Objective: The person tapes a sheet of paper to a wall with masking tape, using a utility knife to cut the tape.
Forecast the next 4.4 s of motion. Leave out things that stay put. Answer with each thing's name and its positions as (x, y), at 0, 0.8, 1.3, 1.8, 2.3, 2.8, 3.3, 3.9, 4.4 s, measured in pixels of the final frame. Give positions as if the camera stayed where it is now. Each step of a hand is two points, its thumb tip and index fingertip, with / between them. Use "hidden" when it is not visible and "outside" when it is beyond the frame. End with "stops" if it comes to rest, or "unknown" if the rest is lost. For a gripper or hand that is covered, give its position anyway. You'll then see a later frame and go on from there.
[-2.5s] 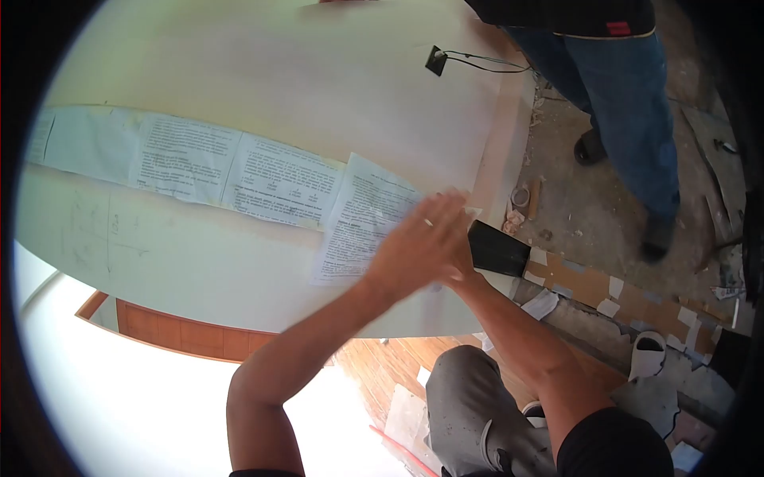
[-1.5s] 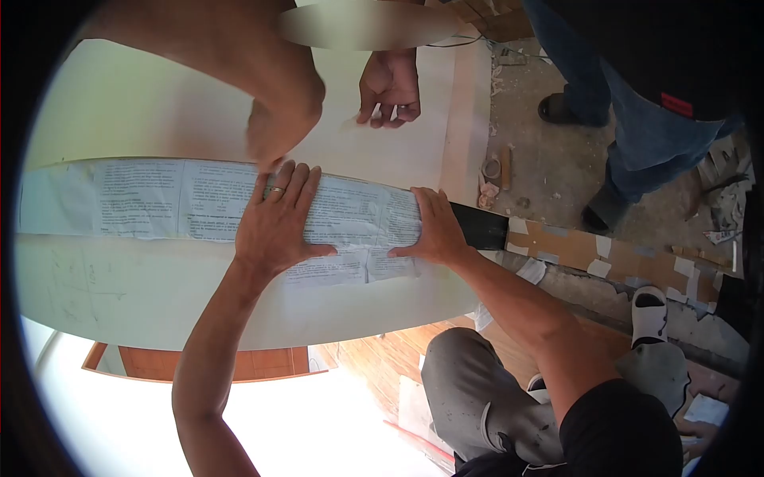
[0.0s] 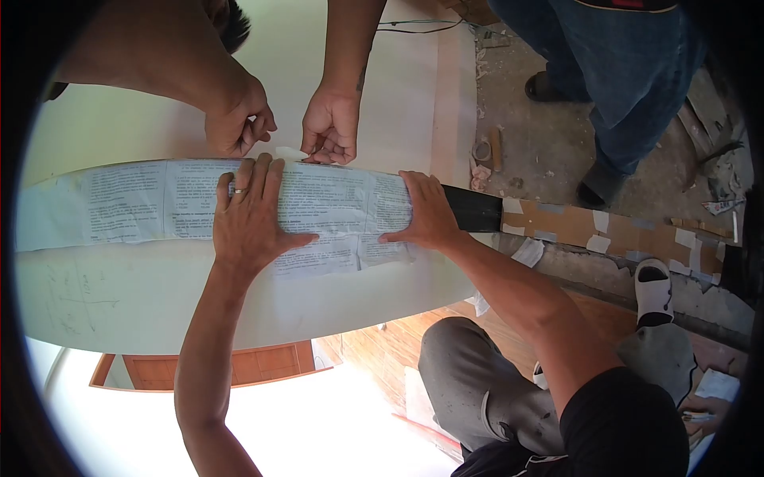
left hand: (305, 241)/(276, 163) (306, 241)/(272, 172) (306, 240)/(272, 173) (306, 241)/(276, 168) (307, 243)/(274, 169) (305, 242)/(274, 178) (304, 244)/(273, 179) (304, 243)/(272, 181) (306, 241)/(275, 173)

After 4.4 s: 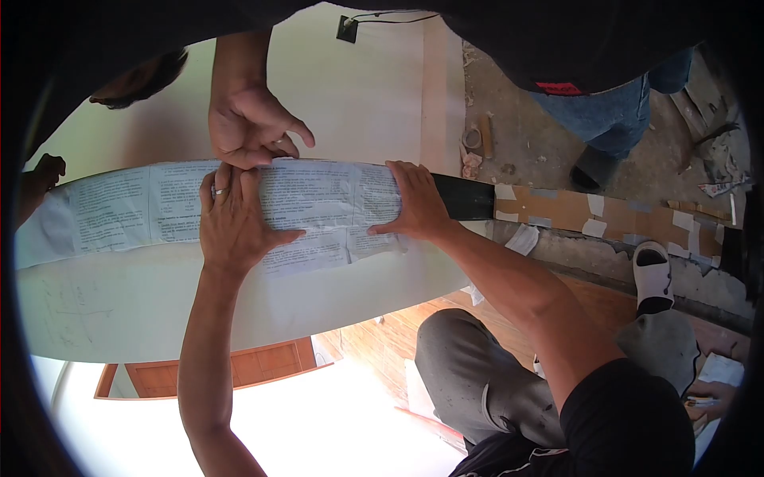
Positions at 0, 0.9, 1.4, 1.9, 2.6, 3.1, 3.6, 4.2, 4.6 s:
printed paper sheet: (316, 207) (318, 208) (319, 208) (322, 206) (323, 214) (322, 220) (336, 222) (328, 216) (332, 195)
left hand: (293, 237)/(257, 170) (291, 238)/(254, 181) (288, 238)/(256, 178) (344, 222)/(310, 144) (414, 226)/(388, 168) (409, 220)/(389, 164) (470, 156)/(475, 163) (377, 237)/(381, 252) (341, 260)/(345, 267)

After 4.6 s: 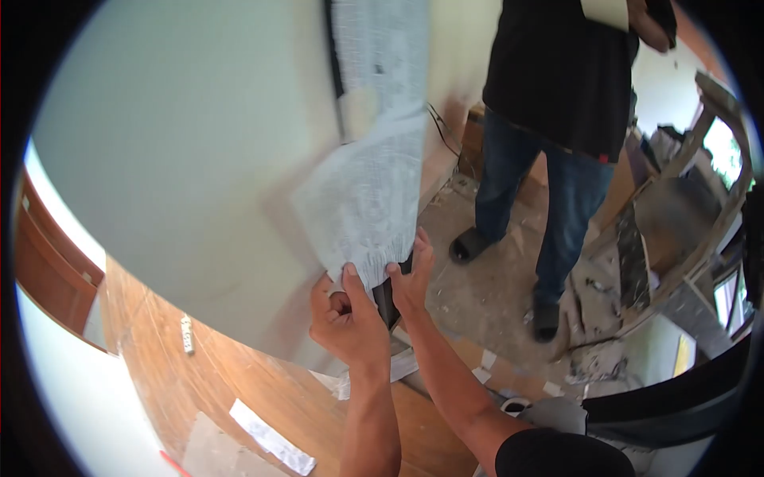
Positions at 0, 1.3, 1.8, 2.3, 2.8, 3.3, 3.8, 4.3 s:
printed paper sheet: (364, 200) (359, 190) (353, 172) (350, 180) (351, 175) (351, 180) (338, 173) (337, 172)
left hand: (349, 269)/(339, 280) (456, 230)/(401, 187) (427, 226)/(383, 182) (378, 257)/(363, 191) (367, 251)/(353, 190) (357, 250)/(354, 189) unknown
right hand: (377, 261)/(415, 237) (375, 254)/(399, 226) (378, 253)/(406, 229) (363, 269)/(420, 238) (361, 271)/(418, 236) (375, 269)/(413, 238) (373, 271)/(417, 238) (377, 266)/(417, 239)

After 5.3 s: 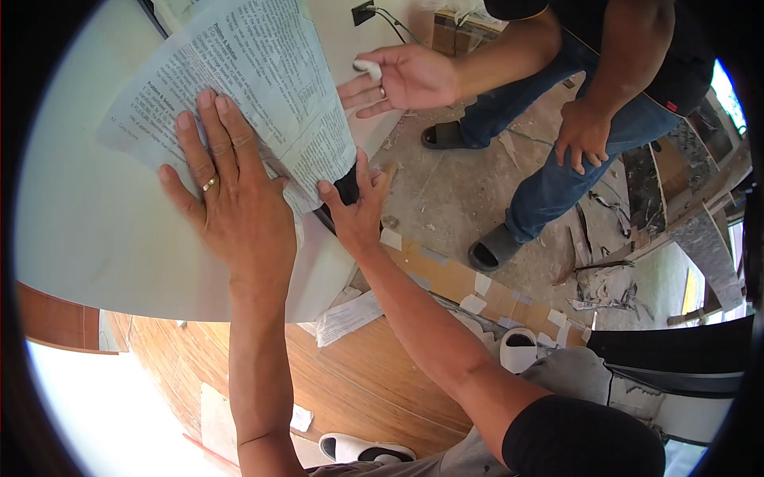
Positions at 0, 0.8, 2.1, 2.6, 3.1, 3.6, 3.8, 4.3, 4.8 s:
right hand: (314, 188)/(361, 150) (321, 182)/(361, 150) (366, 153)/(354, 149) (376, 152)/(354, 152) (380, 152)/(354, 151) (387, 147)/(353, 151) (394, 149)/(348, 152) stops

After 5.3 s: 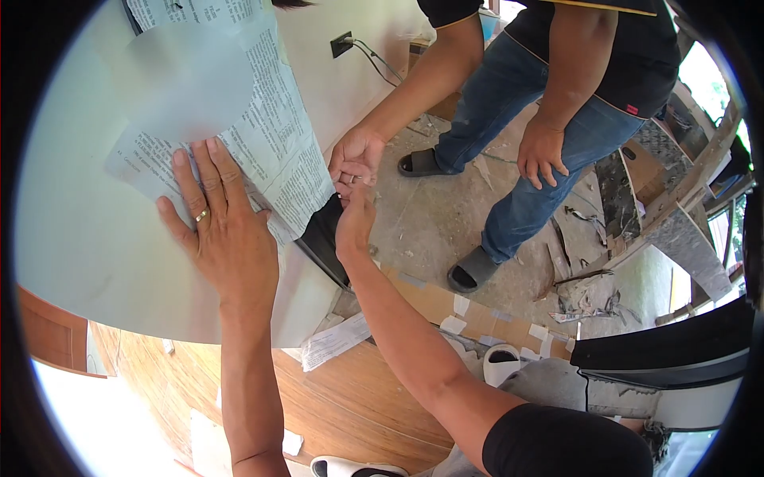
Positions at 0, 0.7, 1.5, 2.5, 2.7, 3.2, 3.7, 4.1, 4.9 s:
printed paper sheet: (241, 135) (250, 133) (301, 217) (219, 130) (195, 151) (234, 160) (214, 163) (225, 180) (216, 165)
yellow and silver utility knife: hidden hidden hidden hidden hidden (279, 127) (321, 254) (285, 264) (299, 283)

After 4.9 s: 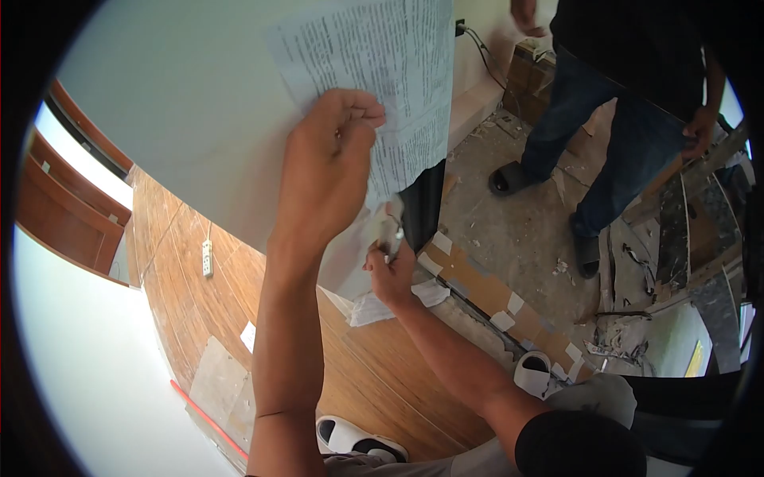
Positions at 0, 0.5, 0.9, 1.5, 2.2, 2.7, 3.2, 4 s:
printed paper sheet: (382, 83) (409, 149) (404, 152) (404, 136) (396, 108) (395, 110) (395, 113) hidden
yellow and silver utility knife: (389, 233) (419, 240) (410, 223) (408, 209) (406, 187) (405, 188) (409, 200) (412, 215)
left hand: (362, 121)/(377, 109) (366, 190)/(370, 150) (373, 185)/(366, 145) (370, 189)/(362, 146) (355, 183)/(365, 143) unknown
right hand: (372, 247)/(387, 206) (416, 238)/(416, 229) (410, 224)/(403, 219) (407, 213)/(399, 208) (405, 186)/(396, 188) (404, 187)/(395, 189) (407, 199)/(400, 200) (410, 215)/(403, 218)

